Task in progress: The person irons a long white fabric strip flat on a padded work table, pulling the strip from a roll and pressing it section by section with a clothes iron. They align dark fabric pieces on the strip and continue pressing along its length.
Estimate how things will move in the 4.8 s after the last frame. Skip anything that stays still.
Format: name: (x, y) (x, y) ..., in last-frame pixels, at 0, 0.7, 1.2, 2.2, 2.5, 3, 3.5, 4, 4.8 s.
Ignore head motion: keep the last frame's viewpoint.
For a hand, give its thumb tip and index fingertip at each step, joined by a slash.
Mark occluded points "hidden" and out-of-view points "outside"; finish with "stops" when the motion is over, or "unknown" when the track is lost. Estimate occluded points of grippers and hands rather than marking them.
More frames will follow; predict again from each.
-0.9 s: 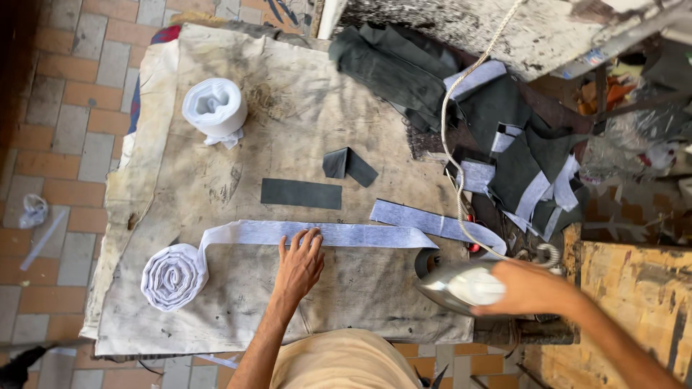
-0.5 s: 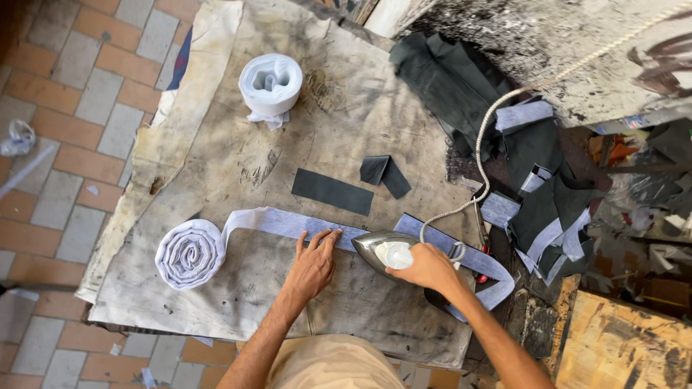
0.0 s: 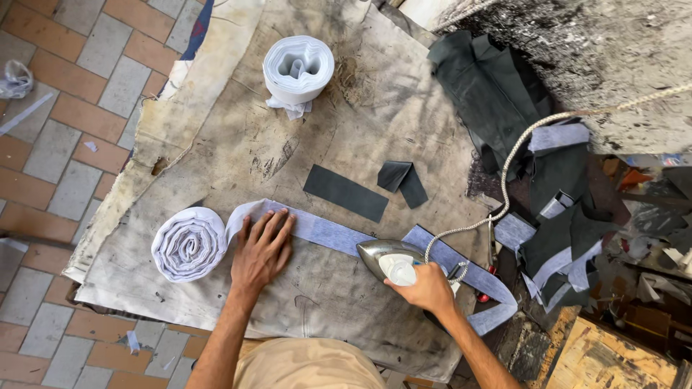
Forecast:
clothes iron: (398, 266) (395, 266) (383, 251) (360, 258) (356, 248) (366, 239) (355, 249) (350, 247) (368, 238)
long white fabric strip: (333, 236) (332, 236) (328, 222) (309, 247) (306, 236) (311, 215) (307, 223) (303, 222) (315, 213)
left hand: (288, 242)/(291, 215) (282, 239)/(285, 214) (293, 230)/(292, 203) (288, 265)/(285, 244) (285, 253)/(282, 231) (287, 229)/(282, 206) (285, 241)/(281, 217) (280, 238)/(276, 215) (271, 220)/(266, 197)
right hand: (387, 282)/(398, 271) (385, 279)/(401, 271) (377, 263)/(391, 248) (344, 272)/(365, 270) (342, 261)/(363, 254) (356, 254)/(371, 241) (340, 258)/(358, 253) (336, 259)/(361, 257) (361, 254)/(380, 242)

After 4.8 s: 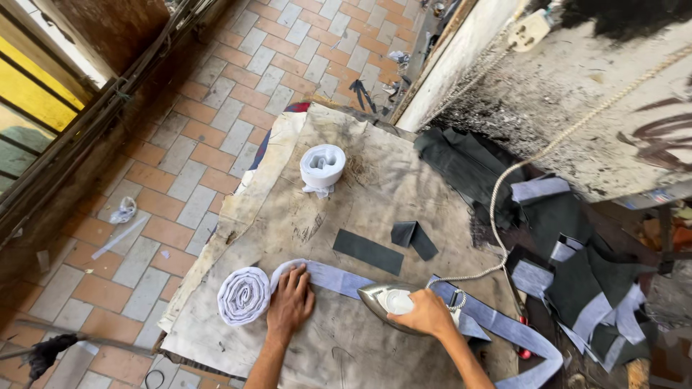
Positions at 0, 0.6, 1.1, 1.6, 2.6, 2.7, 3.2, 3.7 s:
clothes iron: (396, 304) (395, 317) (386, 294) outside outside stops
long white fabric strip: (346, 283) (342, 296) (342, 277) (388, 298) (381, 293) (390, 298) (480, 343) (430, 345)
left hand: (310, 291)/(306, 273) (305, 304)/(303, 287) (309, 284)/(307, 262) (316, 278)/(314, 255) (304, 277)/(311, 258) (297, 273)/(307, 252) (311, 308)/(313, 299) (337, 336)/(335, 310)
right hand: (390, 316)/(407, 305) (387, 329)/(401, 318) (376, 306)/(396, 289) outside outside/(491, 367) (505, 378)/(507, 367) outside (569, 358)/(575, 339)

